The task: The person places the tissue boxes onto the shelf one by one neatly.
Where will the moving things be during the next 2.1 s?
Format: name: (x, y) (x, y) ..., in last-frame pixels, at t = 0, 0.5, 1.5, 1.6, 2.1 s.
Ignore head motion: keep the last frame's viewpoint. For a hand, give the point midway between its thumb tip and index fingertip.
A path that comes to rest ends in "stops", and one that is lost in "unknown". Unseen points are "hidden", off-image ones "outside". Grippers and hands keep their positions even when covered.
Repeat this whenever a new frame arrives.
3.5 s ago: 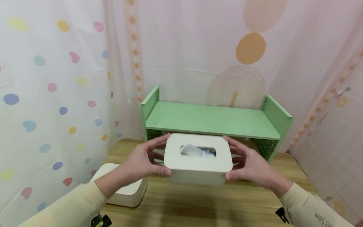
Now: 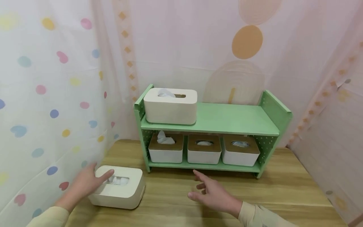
cream tissue box: (117, 187) (152, 193) (201, 194) (201, 195) (218, 164)
left hand: (99, 165) (132, 175) (170, 188) (170, 188) (183, 157)
right hand: (182, 178) (186, 193) (216, 189) (217, 189) (240, 163)

